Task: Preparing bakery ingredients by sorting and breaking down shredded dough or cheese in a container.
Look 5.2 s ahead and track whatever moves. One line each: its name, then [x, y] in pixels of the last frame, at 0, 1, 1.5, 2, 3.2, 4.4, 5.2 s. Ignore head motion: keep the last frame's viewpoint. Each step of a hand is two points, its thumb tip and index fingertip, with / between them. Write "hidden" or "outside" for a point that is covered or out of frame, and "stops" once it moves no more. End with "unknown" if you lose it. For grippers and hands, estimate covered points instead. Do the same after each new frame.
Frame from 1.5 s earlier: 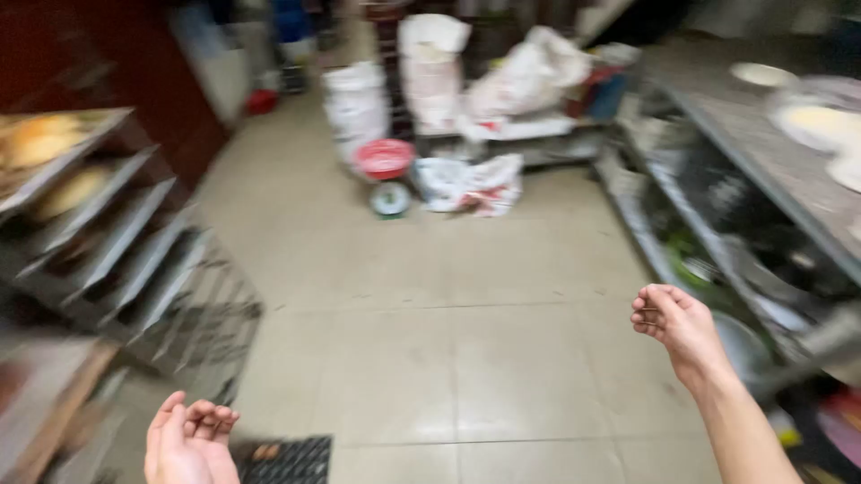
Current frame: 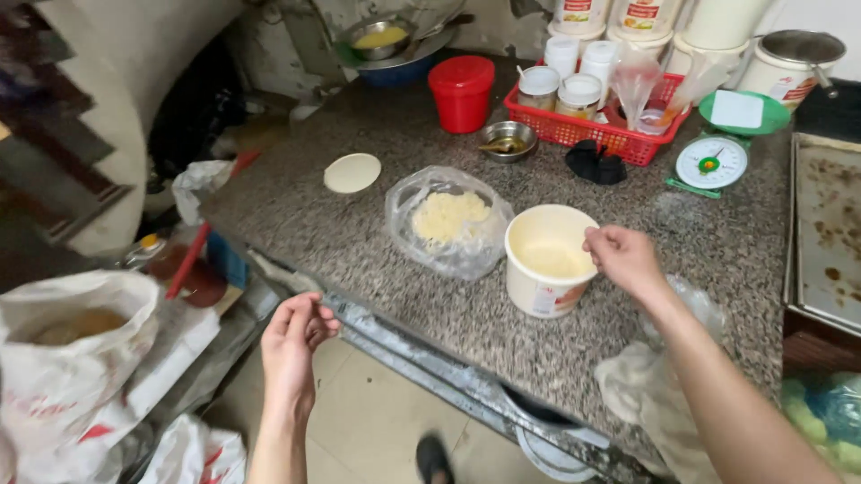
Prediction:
left hand: [303, 302]/[318, 298] [442, 230]/[444, 231] [444, 227]/[449, 219] [446, 211]/[452, 205] [228, 396]/[231, 407] outside unknown
right hand: [590, 234]/[586, 248] [609, 225]/[600, 213] [607, 223]/[607, 214] [597, 208]/[600, 200] [410, 238]/[411, 252] outside unknown

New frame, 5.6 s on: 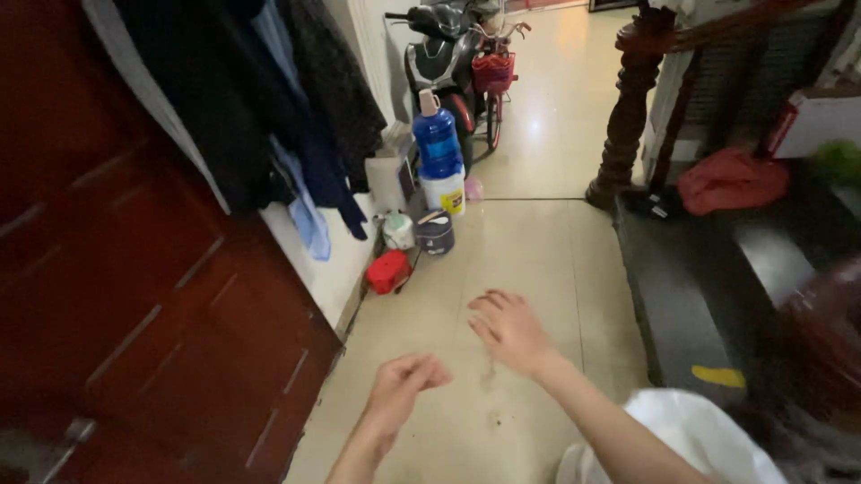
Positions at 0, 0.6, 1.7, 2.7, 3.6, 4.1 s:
pink plastic mug: [428, 102] [428, 102] [411, 114] [440, 143] [422, 193] [420, 191]
left hand: [426, 356]/[439, 358] [356, 266]/[355, 261] [404, 164]/[385, 166] [438, 182]/[426, 180] [417, 215]/[417, 215] [420, 208]/[413, 203]
right hand: [473, 324]/[472, 309] [567, 168]/[570, 173] [472, 124]/[472, 129] [463, 181]/[464, 188] [438, 232]/[439, 239] [435, 231]/[435, 237]

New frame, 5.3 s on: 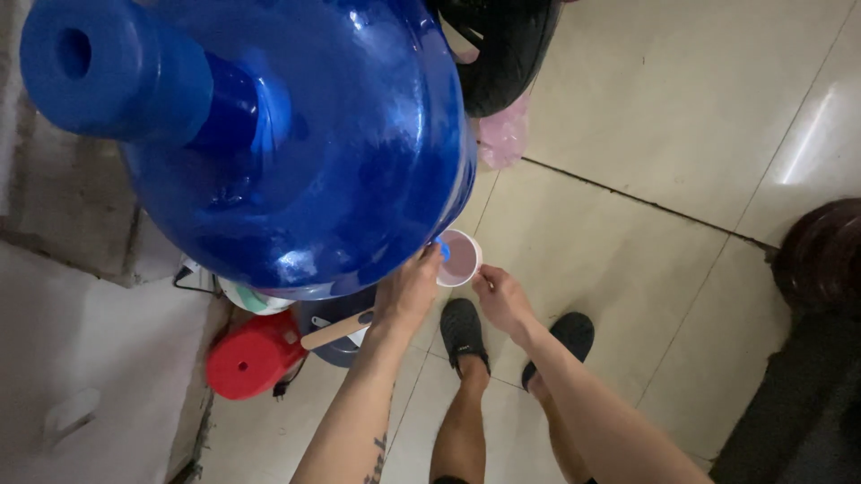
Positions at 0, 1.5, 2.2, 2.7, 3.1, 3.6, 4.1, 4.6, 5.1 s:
pink plastic mug: [457, 257] [455, 257] [457, 255] [471, 256] [576, 246] [569, 483] outside outside outside
left hand: [430, 260]/[434, 249] [440, 257]/[439, 244] [442, 254]/[438, 243] [454, 273]/[438, 240] [473, 308]/[462, 273] unknown
right hand: [476, 275]/[471, 273] [472, 277]/[467, 275] [472, 276]/[470, 276] [490, 276]/[493, 272] [605, 275]/[600, 270] unknown

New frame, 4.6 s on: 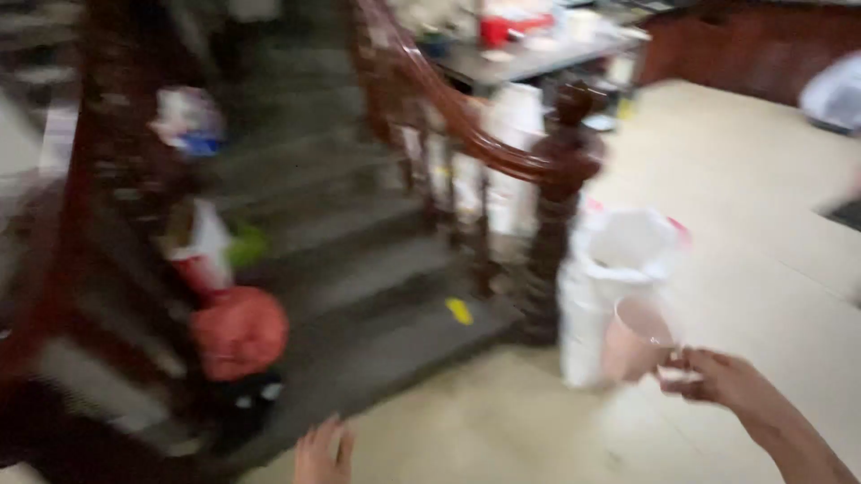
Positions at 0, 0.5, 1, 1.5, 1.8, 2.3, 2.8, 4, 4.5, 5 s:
pink plastic mug: [638, 340] outside outside outside outside outside outside outside outside outside
left hand: [348, 428]/[334, 413] [555, 268]/[546, 273] [776, 151]/[768, 154] [743, 98]/[735, 102] [680, 88]/[678, 94] outside/[690, 1] [605, 8]/[603, 13] outside outside outside
right hand: [687, 345]/[668, 353] outside outside outside outside outside outside outside outside outside

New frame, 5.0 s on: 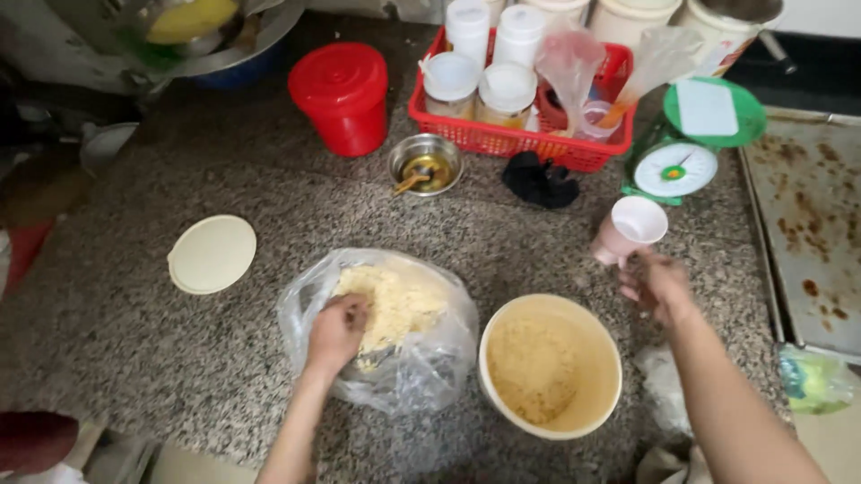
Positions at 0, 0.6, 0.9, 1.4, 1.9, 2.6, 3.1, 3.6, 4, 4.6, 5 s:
small clump of shredded cheese: hidden [352, 329] [381, 328] [541, 321] [544, 307] [555, 310] [554, 317] [548, 318] [545, 330] [571, 315] [583, 322]
left hand: [363, 305]/[363, 298] [355, 328]/[358, 316] [377, 334]/[380, 319] [538, 330]/[541, 320] [541, 308]/[543, 303] [528, 306]/[526, 301] [529, 309]/[527, 306] [545, 328]/[541, 327] [545, 343]/[538, 342] [550, 323]/[550, 320] [581, 310]/[581, 315]
right hand: [645, 248]/[633, 254] [643, 277]/[627, 270] [570, 335]/[547, 324] [585, 320]/[568, 311] [549, 311]/[543, 299] [556, 309]/[553, 303] [556, 315]/[552, 308] [551, 320]/[545, 318] [548, 326]/[543, 325] [580, 318]/[577, 315] [592, 327]/[585, 326]

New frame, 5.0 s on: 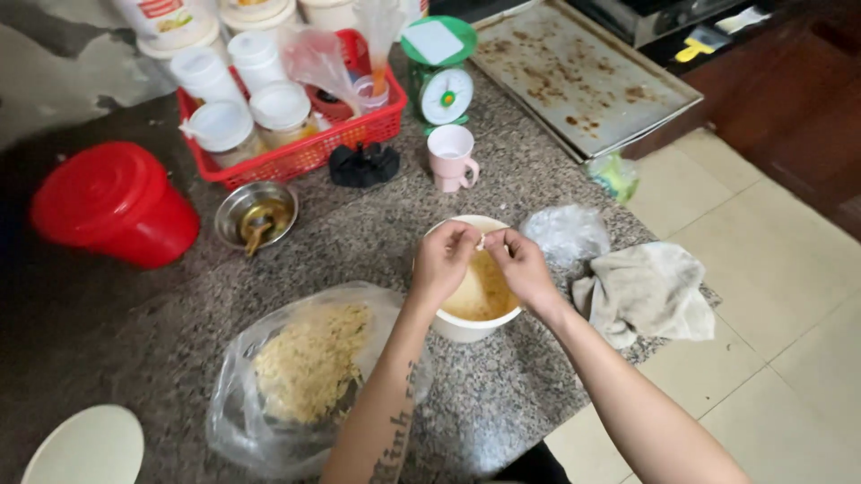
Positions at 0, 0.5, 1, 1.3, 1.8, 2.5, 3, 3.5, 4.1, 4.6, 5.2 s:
small clump of shredded cheese: [480, 242] [479, 231] [479, 235] [481, 236] [489, 231] [488, 235] [495, 232] [490, 232] [484, 230] stops
right hand: [488, 242]/[483, 246] [489, 230]/[487, 235] [485, 237]/[483, 239] [491, 235]/[488, 238] [496, 230]/[493, 236] [493, 233]/[491, 242] [501, 230]/[497, 236] [499, 230]/[495, 236] [504, 227]/[500, 230] [490, 235]/[488, 236] [492, 233]/[492, 235]

